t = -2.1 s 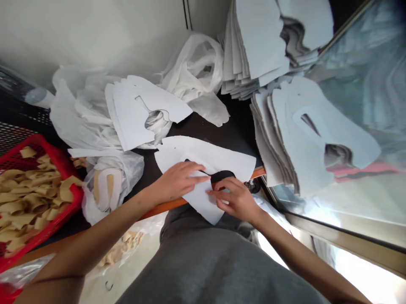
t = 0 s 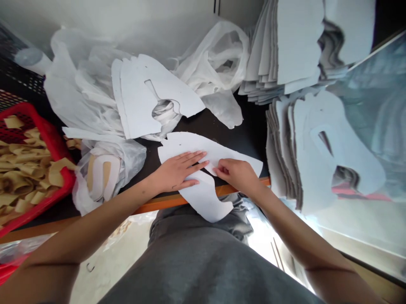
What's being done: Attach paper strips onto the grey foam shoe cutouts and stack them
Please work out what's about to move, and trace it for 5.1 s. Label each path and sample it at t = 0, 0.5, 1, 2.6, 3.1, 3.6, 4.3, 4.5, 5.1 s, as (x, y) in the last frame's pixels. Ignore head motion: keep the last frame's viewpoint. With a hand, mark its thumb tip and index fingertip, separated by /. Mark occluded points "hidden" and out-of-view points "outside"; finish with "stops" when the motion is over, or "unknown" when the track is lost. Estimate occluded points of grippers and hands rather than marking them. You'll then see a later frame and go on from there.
grey foam shoe cutout: (204, 163) (204, 158) (211, 157) (350, 156) (326, 150) (317, 147) stops
grey foam shoe cutout: (150, 95) (150, 95) (150, 95) (150, 95) (150, 95) (150, 95) (148, 93) (179, 129) (202, 174)
white U-shaped paper strip: (208, 165) (209, 162) (218, 161) hidden hidden hidden (320, 133) stops
left hand: (199, 183)/(208, 163) (201, 185)/(213, 166) (215, 196)/(218, 164) unknown
right hand: (215, 169)/(223, 174) (214, 167)/(220, 168) (229, 160)/(234, 168) (335, 127)/(338, 111) (307, 137)/(315, 114) unknown

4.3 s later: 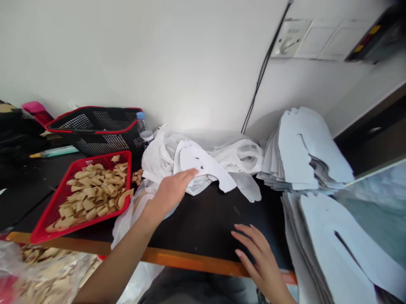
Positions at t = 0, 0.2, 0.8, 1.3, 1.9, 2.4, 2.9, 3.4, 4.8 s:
grey foam shoe cutout: (202, 165) (218, 192) (221, 239) (220, 241) (225, 231) stops
white U-shaped paper strip: hidden hidden (147, 203) (140, 203) (198, 215) (214, 221) (211, 222) (204, 223) (204, 226)
left hand: (183, 182)/(197, 175) (195, 230)/(208, 223) (151, 223)/(154, 215) (142, 217)/(143, 215) (185, 231)/(190, 225) (196, 223)/(196, 216) (203, 223)/(203, 227) (206, 226)/(204, 230) (203, 234)/(204, 236)
right hand: (240, 248)/(233, 233) (260, 248)/(255, 233) (232, 252)/(228, 228) (231, 258)/(228, 236) (216, 242)/(212, 231) (225, 225)/(217, 222) (213, 224)/(215, 218) (203, 230)/(203, 225) (210, 230)/(204, 229)

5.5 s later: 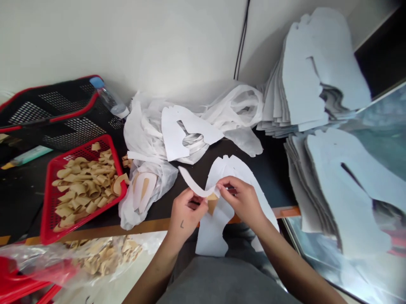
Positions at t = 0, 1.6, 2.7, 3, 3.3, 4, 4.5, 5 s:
white U-shaped paper strip: (202, 187) (206, 181) (222, 176) (228, 177) (239, 179) (226, 177) (249, 185) (249, 190)
tan backing paper: (211, 203) hidden (204, 177) (187, 181) (74, 190) hidden hidden hidden
right hand: (219, 186)/(217, 189) (218, 167)/(220, 175) (231, 169)/(235, 178) (244, 165)/(246, 174) (254, 168)/(253, 179) (243, 175)/(236, 182) (260, 182)/(252, 179) (278, 189)/(275, 176)

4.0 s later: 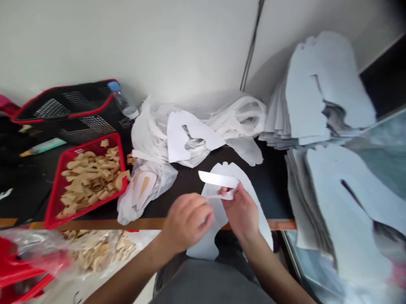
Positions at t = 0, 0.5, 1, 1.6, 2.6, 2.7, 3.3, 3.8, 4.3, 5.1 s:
grey foam shoe cutout: (225, 203) (225, 203) (225, 203) (225, 203) (225, 203) (225, 203) (225, 203) (225, 203) (230, 193) (223, 195)
white U-shaped paper strip: (222, 183) (244, 192) (240, 197) (240, 202) (229, 192) (229, 191) (229, 191) (229, 191) (230, 192) (228, 188)
left hand: (203, 206)/(205, 207) (237, 210)/(248, 216) (241, 189)/(229, 177) (230, 192)/(217, 187) (220, 186)/(221, 182) (220, 185)/(221, 181) (221, 185)/(223, 182) (220, 186)/(225, 186) (223, 187)/(228, 193) (228, 183)/(234, 185)
right hand: (239, 182)/(232, 189) (255, 191)/(247, 188) (270, 199)/(269, 186) (248, 190)/(250, 191) (235, 187)/(237, 190) (236, 187)/(237, 190) (236, 187)/(238, 190) (237, 188)/(238, 190) (236, 188)/(238, 189) (243, 199)/(236, 193)

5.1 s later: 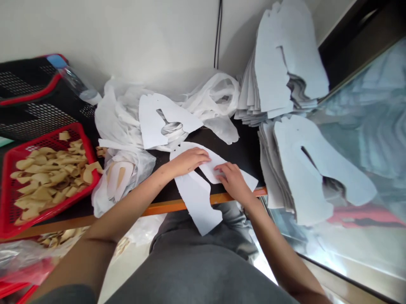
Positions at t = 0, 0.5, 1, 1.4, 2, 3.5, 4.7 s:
grey foam shoe cutout: (200, 173) (204, 174) (204, 177) (206, 180) (208, 179) (207, 179) (209, 175)
white U-shaped paper strip: (206, 167) (208, 167) (207, 166) (209, 169) (215, 171) (214, 171) (205, 179)
left hand: (205, 162)/(212, 163) (204, 161)/(204, 163) (201, 162)/(208, 159) (201, 180)/(206, 164) (202, 183)/(213, 169) (200, 182)/(211, 168) (194, 197)/(204, 185)
right hand: (220, 175)/(215, 172) (224, 167)/(216, 165) (213, 167)/(216, 172) (215, 169)/(220, 173) (216, 169)/(221, 175) (229, 174)/(235, 174) (225, 190)/(218, 188)

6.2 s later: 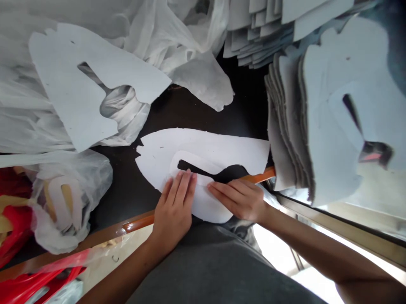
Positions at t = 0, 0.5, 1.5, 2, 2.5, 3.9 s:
grey foam shoe cutout: (197, 160) (195, 161) (190, 184) hidden hidden outside
grey foam shoe cutout: (90, 83) (90, 83) (90, 83) (90, 83) (90, 83) (179, 150)
white U-shaped paper strip: (192, 167) (191, 166) (199, 180) hidden hidden outside
left hand: (184, 198)/(198, 175) (205, 210)/(203, 180) (212, 200)/(204, 177) unknown
right hand: (218, 190)/(209, 191) (223, 215)/(215, 201) (192, 143)/(195, 141) unknown

